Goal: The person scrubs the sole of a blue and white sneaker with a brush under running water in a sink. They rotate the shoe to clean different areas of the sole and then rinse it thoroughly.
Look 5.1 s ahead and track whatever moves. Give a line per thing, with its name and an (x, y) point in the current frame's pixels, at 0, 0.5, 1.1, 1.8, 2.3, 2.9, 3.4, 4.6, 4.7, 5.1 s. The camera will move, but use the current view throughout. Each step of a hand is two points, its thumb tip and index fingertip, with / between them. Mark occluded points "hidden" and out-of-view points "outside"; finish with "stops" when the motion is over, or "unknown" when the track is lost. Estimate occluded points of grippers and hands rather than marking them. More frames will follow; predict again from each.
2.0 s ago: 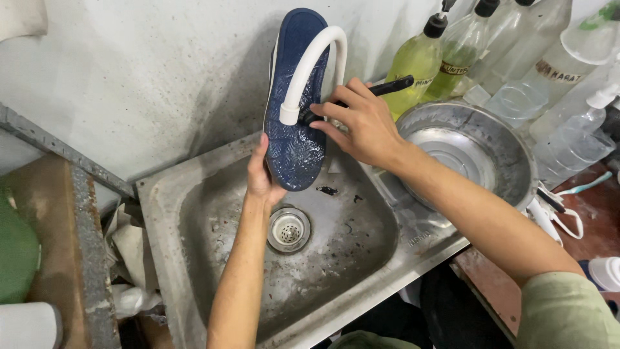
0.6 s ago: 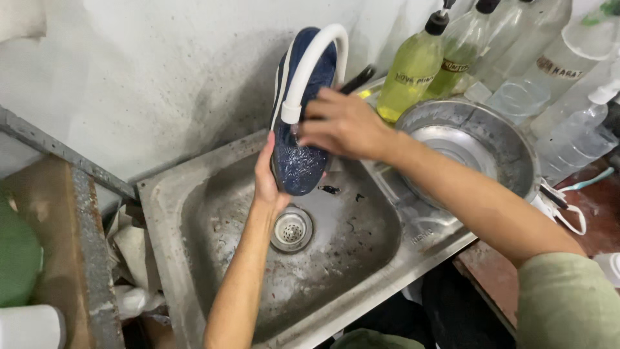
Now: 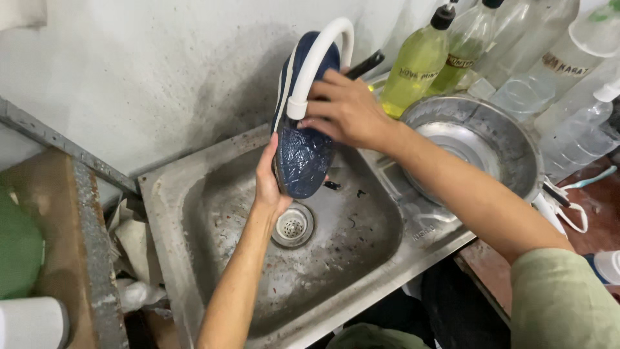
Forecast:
blue and white sneaker: (305, 114) (311, 123) (290, 106) (302, 107) (301, 102) (302, 109) (298, 119) (311, 144) (310, 138) (309, 143)
black-handled scrub brush: (337, 87) (330, 128) (359, 127) (344, 157) (342, 135) (337, 145) (337, 139) (348, 103) (332, 139) (356, 84)
left hand: (277, 136)/(307, 139) (279, 150)/(304, 150) (262, 137)/(285, 126) (271, 138)/(306, 132) (269, 132)/(300, 121) (275, 137)/(307, 132) (269, 147)/(297, 138) (284, 161)/(311, 162) (280, 166)/(309, 164) (283, 169)/(308, 165)
right hand: (295, 130)/(305, 124) (300, 179)/(307, 173) (323, 174)/(327, 168) (311, 199)/(317, 195) (304, 179)/(312, 172) (307, 190)/(311, 186) (303, 183)/(310, 176) (301, 146)/(310, 138) (297, 189)/(302, 182) (306, 124)/(314, 110)

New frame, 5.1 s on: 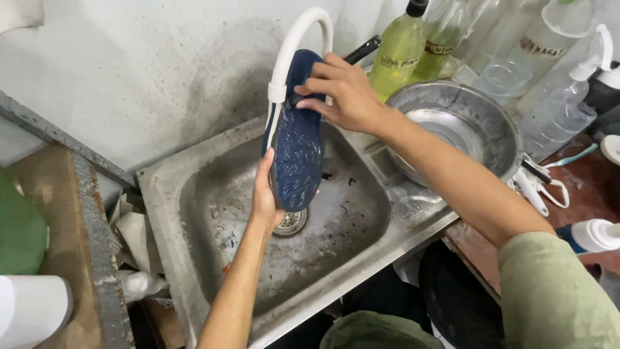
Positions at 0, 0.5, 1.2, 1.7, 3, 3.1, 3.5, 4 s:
black-handled scrub brush: (336, 70) (329, 81) (311, 106) (315, 99) (321, 112) (315, 146) (321, 109) (319, 124)
left hand: (272, 156)/(297, 153) (282, 156)/(300, 155) (268, 152)/(291, 148) (273, 148)/(296, 149) (277, 146)/(297, 148) (275, 144)/(293, 143) stops
right hand: (291, 111)/(298, 97) (287, 126)/(294, 120) (273, 154)/(281, 150) (280, 144)/(285, 138) (288, 160)/(297, 155) (289, 193)/(294, 191) (291, 158)/(295, 154) (286, 172)/(292, 165)

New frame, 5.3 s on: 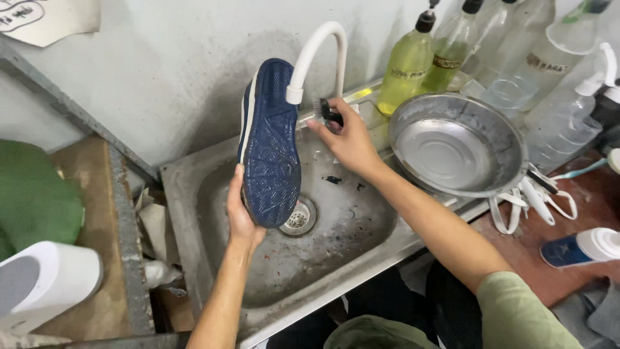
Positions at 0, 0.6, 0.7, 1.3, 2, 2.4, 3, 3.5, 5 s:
blue and white sneaker: (270, 143) (254, 140) (258, 144) (294, 111) (306, 96) (310, 92) (311, 94) (310, 95) (301, 118)
black-handled scrub brush: (331, 114) (296, 129) (293, 128) (327, 108) (337, 106) stops
left hand: (242, 166)/(266, 165) (215, 175)/(237, 172) (229, 172)/(252, 171) (226, 174)/(240, 183) (304, 126)/(314, 132) (295, 116)/(308, 121) (294, 111)/(307, 129) (311, 119)/(316, 134) (273, 103)/(277, 111)
right hand: (309, 126)/(319, 115) (278, 130)/(296, 130) (271, 134)/(292, 133) (302, 110)/(331, 108) (308, 106)/(342, 107) (311, 104)/(344, 107) (311, 104)/(342, 107) (311, 106)/(343, 109) (310, 113)/(337, 115)

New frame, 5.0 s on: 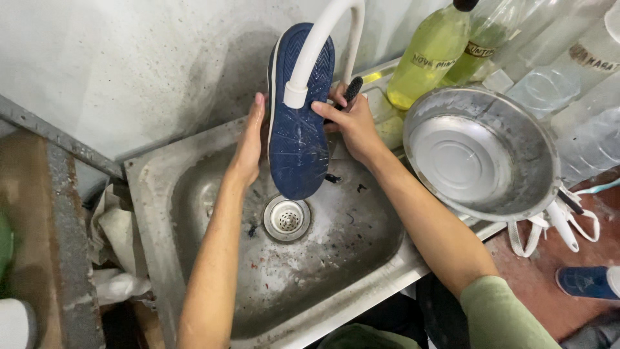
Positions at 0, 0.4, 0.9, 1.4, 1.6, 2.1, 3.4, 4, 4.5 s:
blue and white sneaker: (299, 111) (294, 99) (266, 91) (248, 98) (250, 99) (251, 98) (258, 95) (255, 88) (250, 87)
black-handled scrub brush: (344, 100) (341, 96) (331, 126) (358, 120) (350, 123) (336, 129) (348, 125) (341, 129) (334, 132)
left hand: (265, 94)/(269, 98) (266, 114)/(290, 114) (258, 116)/(278, 111) (241, 131)/(263, 119) (242, 131)/(264, 121) (247, 126)/(269, 118) (265, 135)/(255, 121) (276, 131)/(252, 115) (282, 122)/(244, 116)
right hand: (310, 106)/(343, 109) (317, 89)/(327, 94) (295, 143)/(293, 127) (318, 131)/(322, 121) (312, 135)/(315, 125) (301, 148)/(302, 139) (310, 137)/(315, 126) (309, 135)/(315, 127) (302, 140)/(310, 132)

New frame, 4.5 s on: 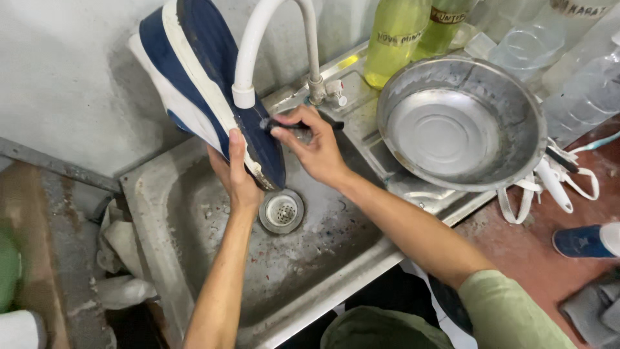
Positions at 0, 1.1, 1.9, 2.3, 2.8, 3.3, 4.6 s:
blue and white sneaker: (213, 93) (200, 115) (166, 102) (138, 105) (148, 86) (147, 83) (183, 65)
black-handled scrub brush: (302, 124) (326, 118) (297, 137) (283, 152) (301, 134) (299, 136) (307, 134)
left hand: (246, 123)/(216, 121) (174, 155)/(203, 134) (171, 140)/(191, 115) (150, 146)/(157, 114) (150, 136)/(155, 101) (165, 135)/(163, 100) (194, 103)/(213, 74)
right hand: (272, 137)/(280, 128) (286, 122)/(291, 114) (264, 170)/(263, 159) (251, 191)/(248, 176) (267, 166)/(267, 152) (263, 171)/(264, 157) (269, 170)/(268, 155)

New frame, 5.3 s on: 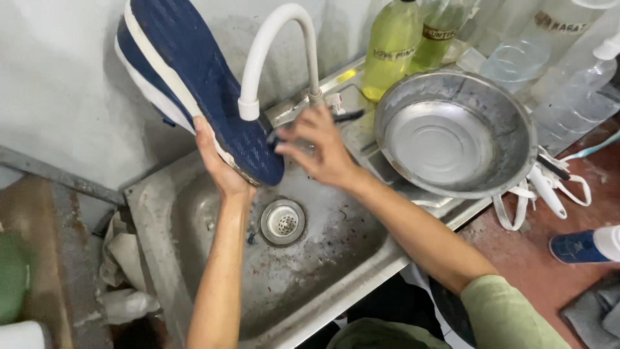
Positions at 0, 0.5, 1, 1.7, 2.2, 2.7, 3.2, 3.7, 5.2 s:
blue and white sneaker: (199, 89) (204, 94) (203, 93) (233, 114) (231, 119) (240, 119) (248, 128) (243, 132) (251, 122)
black-handled scrub brush: (316, 127) (315, 125) (318, 129) (317, 125) (305, 143) (310, 137) (318, 128) (322, 119) (331, 120)
left hand: (206, 122)/(229, 101) (200, 125)/(227, 105) (207, 127)/(233, 106) (221, 138)/(253, 125) (221, 144)/(252, 136) (233, 142)/(256, 145) (242, 134)/(265, 138) (236, 150)/(249, 146) (224, 133)/(246, 145)
right hand: (276, 155)/(278, 143) (276, 151)/(277, 139) (280, 159)/(280, 146) (274, 152)/(275, 139) (264, 179)/(263, 166) (269, 170)/(269, 157) (272, 158)/(275, 147) (279, 143)/(282, 136) (295, 128)/(297, 116)

